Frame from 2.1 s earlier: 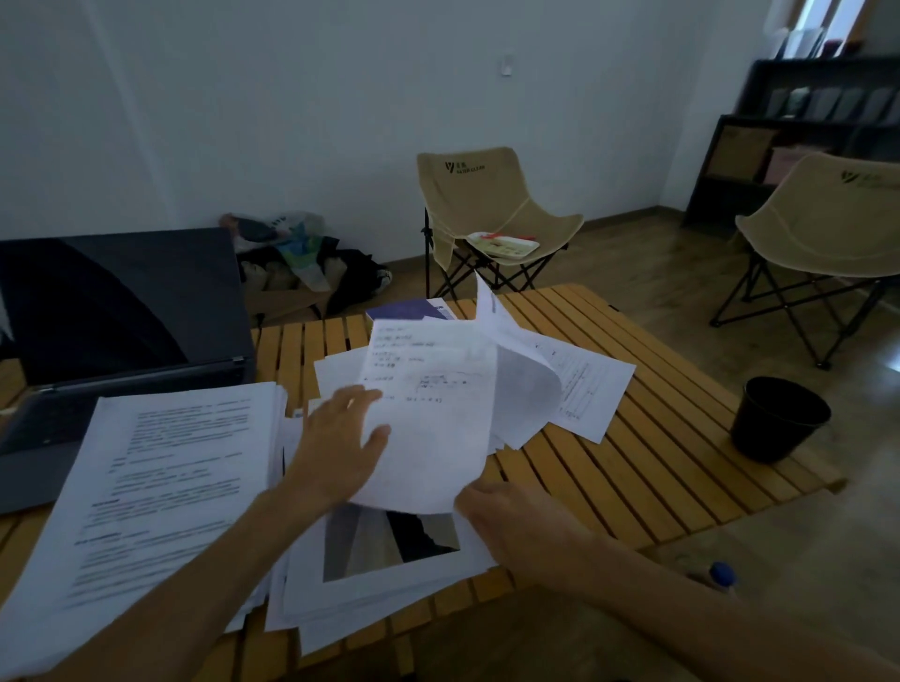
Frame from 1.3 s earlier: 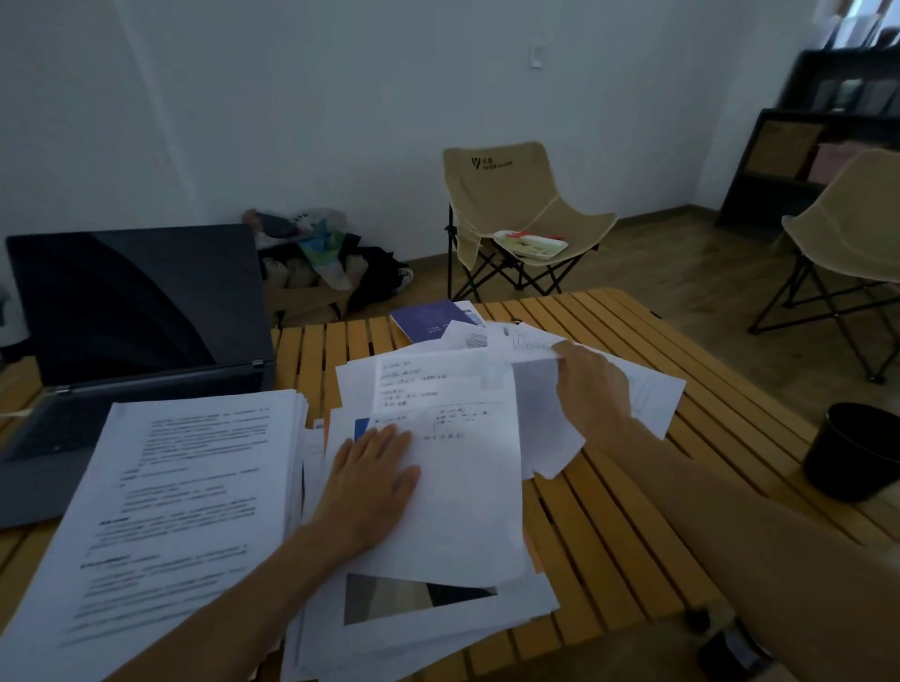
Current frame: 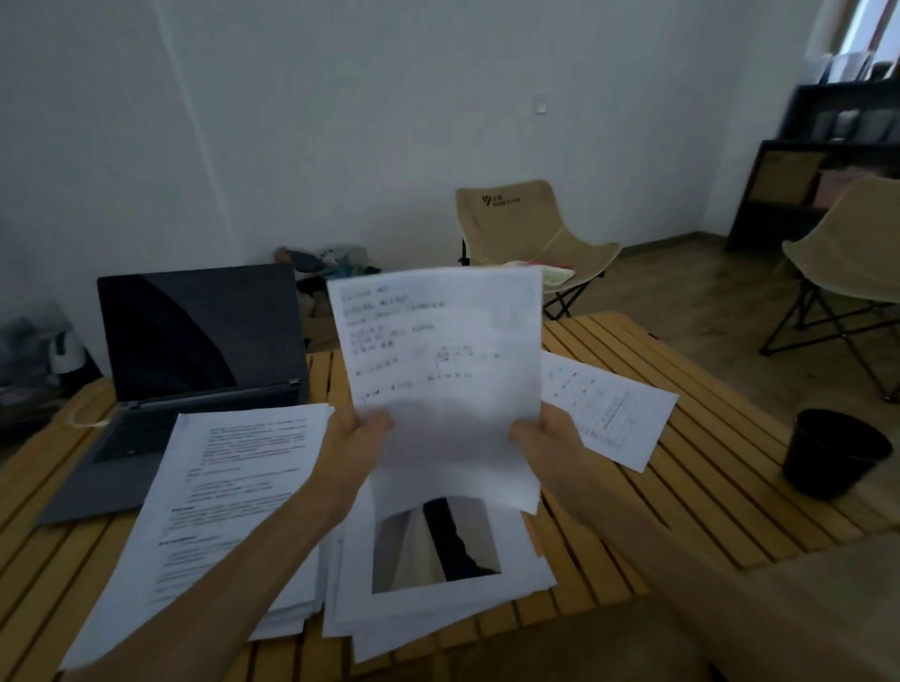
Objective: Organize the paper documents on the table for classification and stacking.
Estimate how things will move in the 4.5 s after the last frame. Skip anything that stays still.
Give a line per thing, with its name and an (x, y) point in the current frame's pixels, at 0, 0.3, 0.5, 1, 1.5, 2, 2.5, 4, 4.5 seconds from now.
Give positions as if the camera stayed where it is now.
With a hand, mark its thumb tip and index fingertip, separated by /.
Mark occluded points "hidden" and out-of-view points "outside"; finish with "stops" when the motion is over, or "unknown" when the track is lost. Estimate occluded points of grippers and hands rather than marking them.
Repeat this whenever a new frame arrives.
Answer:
handwritten note sheet: (443, 389) (436, 475) (444, 503) (424, 520) (424, 520) (424, 520) (424, 520) hidden hidden
printed table form sheet: (607, 408) (607, 408) (607, 408) (573, 392) (600, 415) (614, 446) (611, 446) (441, 514) (441, 514)
printed sheet with short lines: hidden hidden (422, 389) (422, 389) (422, 389) (422, 389) (422, 389) (423, 389) (507, 327)
left hand: (385, 419)/(401, 390) (383, 466)/(356, 436) (401, 464)/(385, 418) (422, 471)/(417, 443) (420, 471)/(416, 443) (421, 474)/(416, 446) (419, 474)/(416, 446) (411, 471)/(409, 442) (422, 427)/(421, 443)
right hand: (517, 439)/(510, 439) (492, 463)/(496, 433) (495, 485)/(498, 463) (565, 424)/(589, 424) (602, 458)/(604, 452) (611, 449)/(651, 433) (650, 423)/(654, 409) (501, 426)/(507, 424) (599, 354)/(597, 373)

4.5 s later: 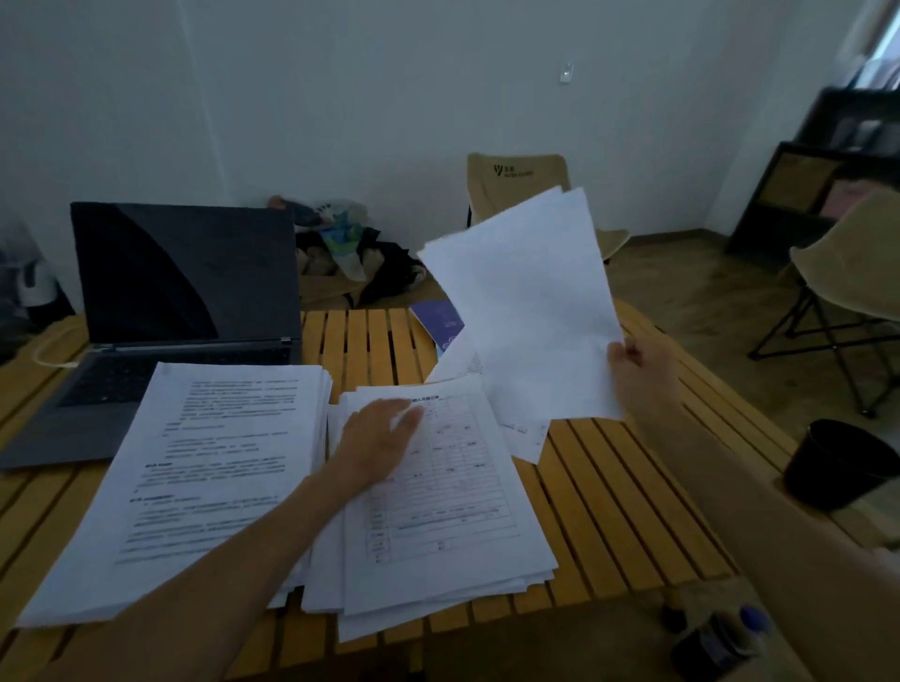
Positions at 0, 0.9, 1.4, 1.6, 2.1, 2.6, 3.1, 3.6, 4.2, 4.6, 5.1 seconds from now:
printed sheet with short lines: (527, 302) (524, 363) (502, 438) (500, 432) (568, 393) (477, 464) (437, 490) (437, 490) (437, 490) hidden hidden
printed sheet with paragraphs: hidden hidden hidden hidden (416, 413) (380, 425) hidden hidden hidden hidden hidden
densely printed text sheet: (513, 429) (513, 429) hidden hidden hidden hidden (507, 373) (525, 378) (485, 385) (448, 469) (434, 475)
loose pile of mixed papers: (429, 577) (429, 577) (429, 577) (429, 577) (429, 577) (429, 577) (429, 577) (429, 577) (429, 577) (429, 577) (423, 514)
left hand: (423, 401)/(419, 416) (507, 380)/(525, 363) (440, 366)/(440, 364) (418, 353)/(401, 396) (343, 352)/(347, 383) (370, 387)/(382, 410) (372, 421)/(352, 378) (400, 438)/(388, 407) (373, 389)/(390, 410) (399, 451)/(398, 418) (390, 468)/(390, 441)
right hand: (617, 341)/(613, 361) (530, 331)/(501, 334) (559, 386)/(541, 370) (564, 385)/(552, 374) (630, 374)/(618, 371) (524, 411)/(511, 408) (515, 414)/(550, 400) (550, 409)/(562, 414) (537, 421)/(544, 410) (506, 459)/(512, 442) (490, 440)/(488, 446)

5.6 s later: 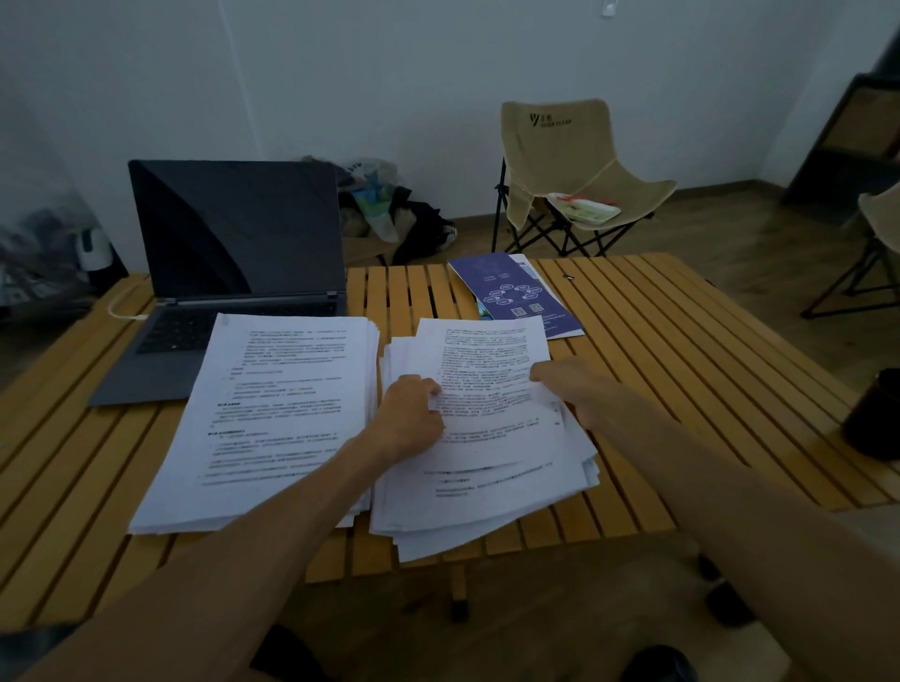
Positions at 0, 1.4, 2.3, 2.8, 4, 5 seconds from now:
densely printed text sheet: (481, 415) (528, 298) (531, 293) (528, 307) (290, 414) (335, 400)
loose pile of mixed papers: (481, 436) (538, 274) (539, 286) (534, 302) (288, 413) (324, 402)
thick stack of printed documents: (267, 415) (267, 415) (267, 415) (267, 415) (267, 415) (320, 416)
left hand: (436, 408)/(437, 383) (471, 246)/(464, 220) (456, 275)/(456, 251) (465, 325)/(461, 355) (327, 365)/(322, 340) (276, 389)/(273, 393)
right hand: (530, 377)/(532, 380) (582, 351)/(562, 318) (577, 363)/(561, 333) (565, 414)/(555, 397) (467, 373)/(478, 386) (370, 358)/(388, 336)

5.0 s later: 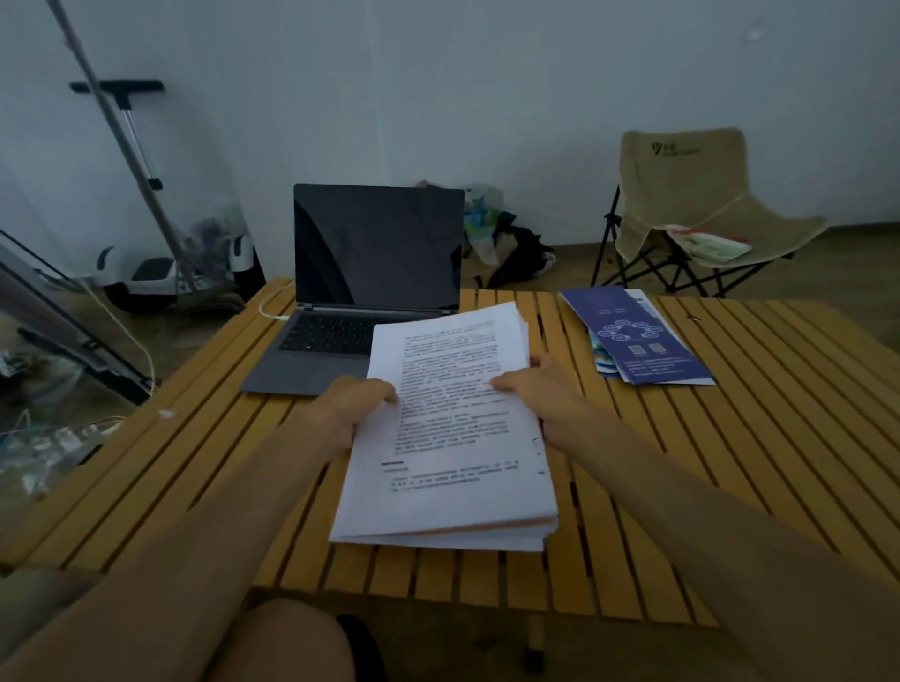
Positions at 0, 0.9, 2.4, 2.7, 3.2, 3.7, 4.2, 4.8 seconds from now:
purple brochure: (633, 335) (633, 335) (633, 335) (633, 335) (633, 335) (633, 335) (629, 335) (664, 339)
densely printed text sheet: (450, 419) (810, 356) outside outside (897, 262) (888, 275) (892, 268) (892, 268)
loose pile of mixed papers: (450, 422) (625, 354) (656, 346) (765, 321) (829, 318) (819, 333) (841, 333) (841, 333)
thick stack of printed documents: (450, 436) (688, 352) (683, 341) (788, 312) (835, 315) (821, 331) (840, 336) (840, 336)
left hand: (399, 400)/(394, 403) (561, 282)/(538, 250) (607, 287)/(592, 270) (702, 269)/(685, 269) (761, 326)/(746, 295) (759, 329)/(765, 314) (650, 373)/(622, 338) (641, 359)/(614, 334)
right hand: (489, 382)/(505, 362) (620, 461)/(619, 412) (674, 452)/(668, 436) (836, 406)/(802, 390) outside/(888, 365) (853, 343)/(870, 343) (672, 364)/(687, 355) (667, 369)/(680, 357)

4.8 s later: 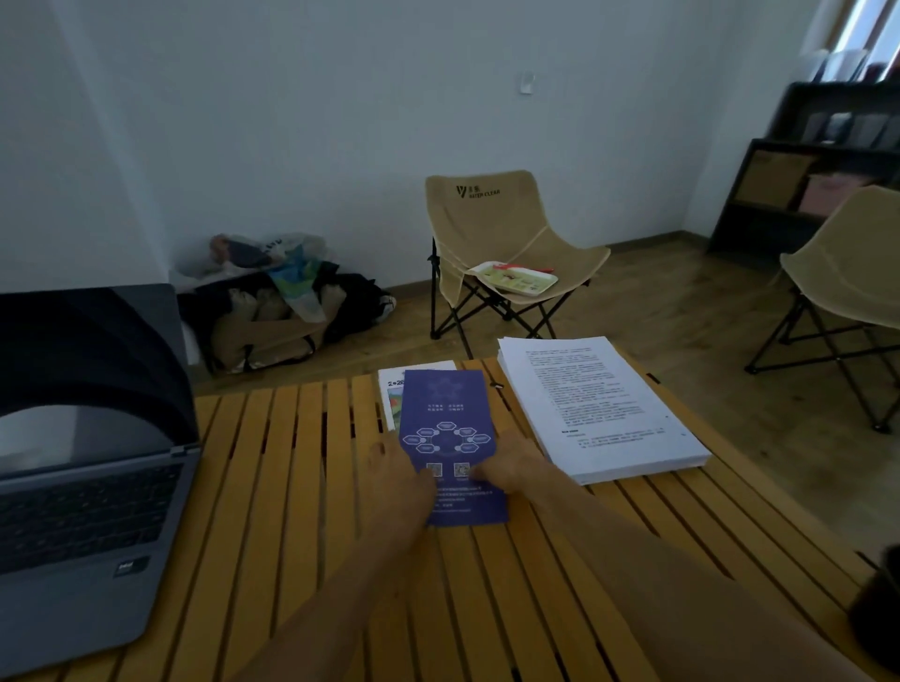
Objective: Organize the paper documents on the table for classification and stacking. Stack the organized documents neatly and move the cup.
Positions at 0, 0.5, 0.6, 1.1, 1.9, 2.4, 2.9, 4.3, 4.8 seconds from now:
black cup: (880, 607) (880, 607) (880, 607) (880, 607) (880, 607) (880, 607) (880, 607) (880, 607) outside
purple brochure: (449, 443) (465, 392) (497, 370) (571, 405) (584, 412) stops
light blue illustrated leaflet: (391, 469) (391, 469) (391, 469) (436, 433) (503, 436) (555, 414) (560, 385) stops
left hand: (434, 465)/(403, 437) (432, 417)/(428, 405) (463, 394)/(464, 390) (467, 419)/(398, 427) (479, 430)/(484, 427) (532, 408)/(526, 406) (534, 385)/(526, 373) (813, 616)/(761, 543) outside
right hand: (462, 471)/(478, 447) (507, 412)/(520, 415) (544, 383)/(548, 394) (618, 408)/(633, 420) (647, 422)/(685, 422) (649, 421)/(669, 410) (645, 423)/(667, 417) outside outside

